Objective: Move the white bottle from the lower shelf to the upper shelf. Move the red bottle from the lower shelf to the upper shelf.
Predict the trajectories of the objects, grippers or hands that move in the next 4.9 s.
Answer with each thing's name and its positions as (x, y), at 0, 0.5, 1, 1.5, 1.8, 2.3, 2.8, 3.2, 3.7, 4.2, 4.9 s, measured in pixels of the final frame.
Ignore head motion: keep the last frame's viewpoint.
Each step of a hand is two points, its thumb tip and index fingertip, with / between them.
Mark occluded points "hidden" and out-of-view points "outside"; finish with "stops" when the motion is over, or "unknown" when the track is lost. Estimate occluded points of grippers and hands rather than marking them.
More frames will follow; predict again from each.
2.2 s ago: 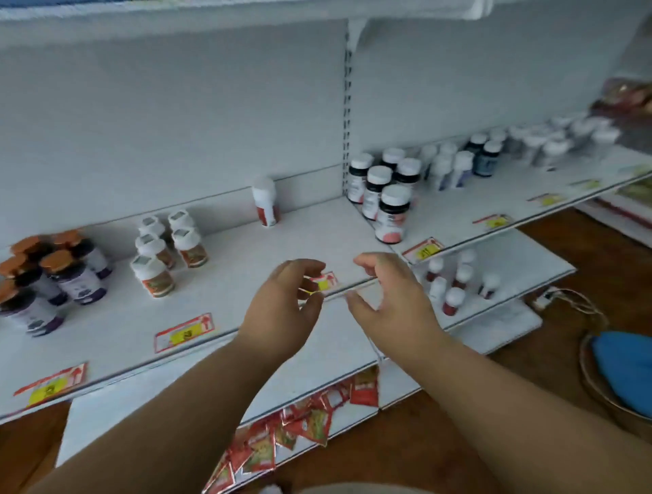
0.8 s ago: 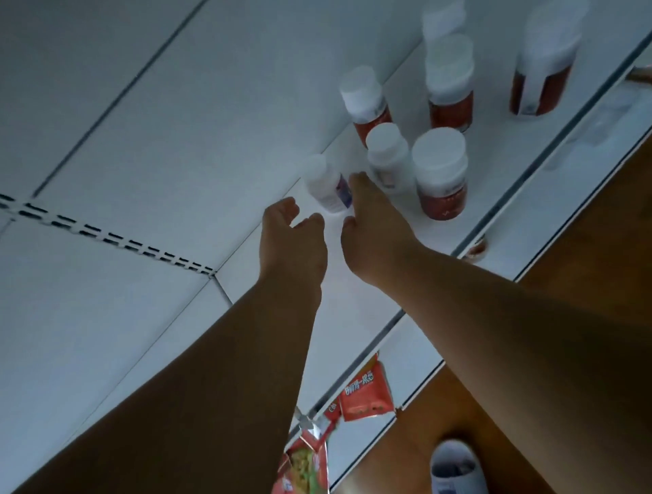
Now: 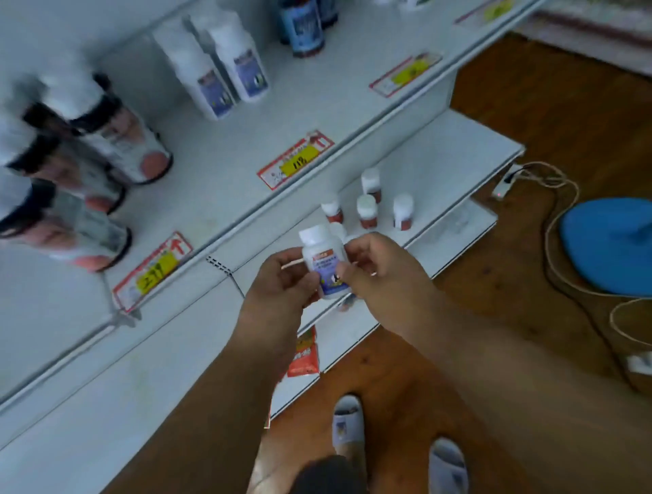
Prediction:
white bottle with blue label: (325, 261) (276, 108) (227, 91) stops
red bottle with white cap: (354, 252) (354, 252) (354, 252) (354, 252) (354, 252) (354, 252) (368, 271) (388, 354) hidden outside outside
left hand: (314, 279)/(313, 259) (258, 142)/(254, 105) (224, 99)/(209, 93) (256, 161)/(243, 130) (326, 254)/(314, 219) (355, 278)/(345, 264) (357, 285)/(357, 272) (409, 400)/(372, 368) unknown
right hand: (333, 263)/(339, 253) (276, 102)/outside (235, 101)/(223, 63) (283, 134)/(258, 69) (364, 229)/(335, 177) (381, 271)/(373, 249) (369, 265)/(365, 249) (391, 347)/(356, 285) unknown

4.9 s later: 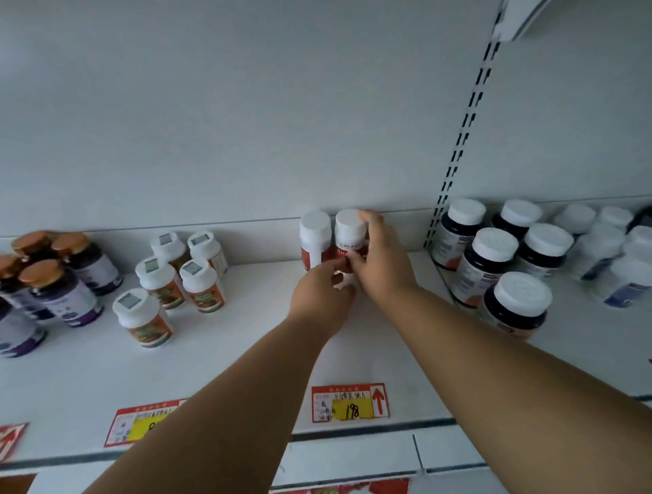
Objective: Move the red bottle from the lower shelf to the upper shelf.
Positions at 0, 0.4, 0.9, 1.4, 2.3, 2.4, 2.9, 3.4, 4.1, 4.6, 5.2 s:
white bottle with blue label: hidden hidden hidden hidden (539, 409) (562, 429) outside outside outside stops
left hand: (346, 284)/(347, 258) (363, 297)/(361, 272) outside outside (523, 403)/(530, 402) (541, 413)/(546, 418) outside outside outside outside outside
right hand: (350, 253)/(358, 214) (374, 283)/(382, 223) outside outside (554, 424)/(557, 418) (584, 436)/(586, 434) outside outside outside outside outside

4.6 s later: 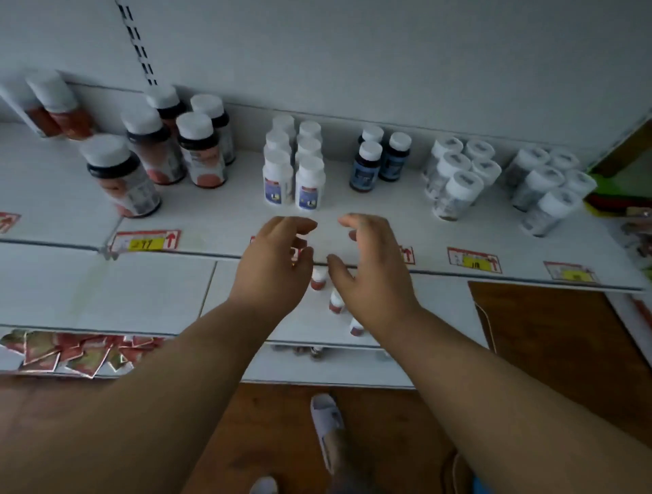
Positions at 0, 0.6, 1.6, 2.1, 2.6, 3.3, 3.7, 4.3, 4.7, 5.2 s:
red bottle with white cap: (358, 326) (358, 326) (326, 392) outside outside (1, 110) (5, 115) stops
left hand: (308, 245)/(313, 221) (342, 349)/(347, 332) (314, 409)/(318, 382) outside outside outside outside (235, 381)/(257, 351) (313, 329)/(323, 315) (338, 299)/(345, 286)
right hand: (333, 256)/(341, 218) (363, 361)/(369, 340) (330, 402)/(332, 356) outside outside outside outside (255, 386)/(291, 346) (333, 332)/(353, 316) (330, 312)/(343, 305)

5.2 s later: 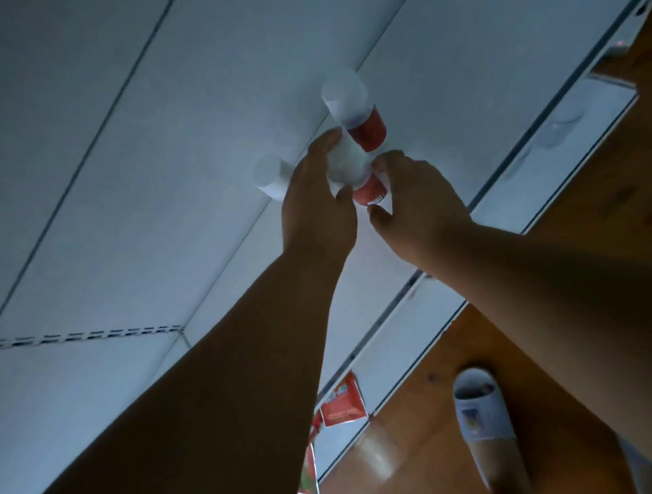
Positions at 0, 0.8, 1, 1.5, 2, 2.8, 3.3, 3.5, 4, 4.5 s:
red bottle with white cap: (357, 173) hidden hidden hidden hidden outside stops
red bottle with white cap: (273, 177) (273, 177) (273, 177) (273, 177) (273, 177) (273, 177) (273, 177) (273, 177) (273, 177) (315, 210)

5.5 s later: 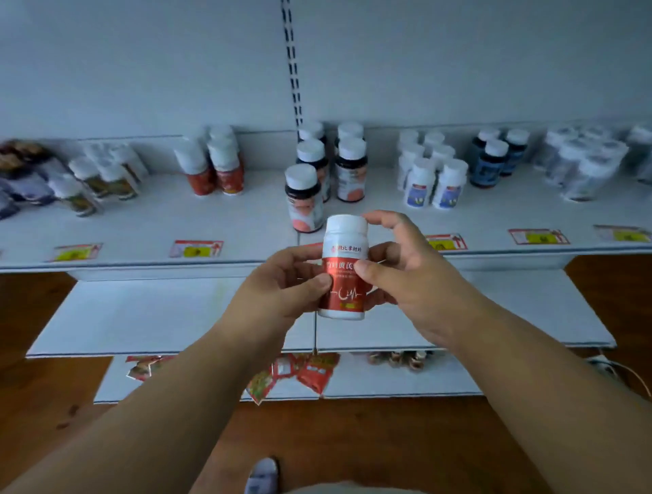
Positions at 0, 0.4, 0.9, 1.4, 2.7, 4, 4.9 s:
red bottle with white cap: (344, 267) (193, 198) (182, 183) stops
red bottle with white cap: (460, 287) (460, 287) (460, 287) (460, 287) (460, 287) (503, 310) (214, 246)
left hand: (325, 283)/(327, 261) (175, 216)/(177, 192) (173, 192)/(167, 173) (158, 189)/(148, 179) (499, 307)/(504, 296) (491, 319)/(492, 312) (204, 268)/(210, 252)
right hand: (353, 266)/(358, 219) (191, 198)/(188, 157) (179, 188)/(179, 157) (198, 198)/(211, 162) (522, 304)/(531, 285) (509, 321)/(522, 298) (214, 240)/(212, 195)

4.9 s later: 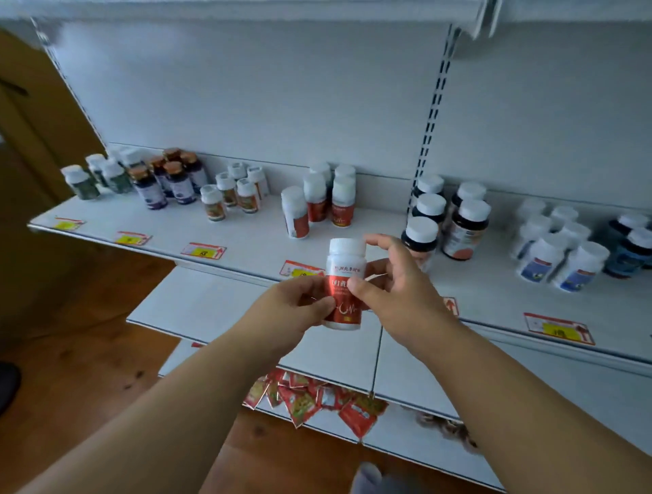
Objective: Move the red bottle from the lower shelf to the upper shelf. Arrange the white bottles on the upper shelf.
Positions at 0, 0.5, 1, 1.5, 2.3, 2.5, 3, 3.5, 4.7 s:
red bottle with white cap: (344, 283) (326, 213) (321, 212) (321, 212) hidden hidden hidden hidden hidden
left hand: (330, 302)/(337, 287) (313, 232)/(324, 221) (291, 236)/(304, 224) (414, 341)/(444, 316) outside outside outside outside outside
right hand: (348, 279)/(360, 240) (321, 222)/(334, 196) (308, 230)/(327, 200) (453, 357)/(502, 323) outside outside outside outside outside

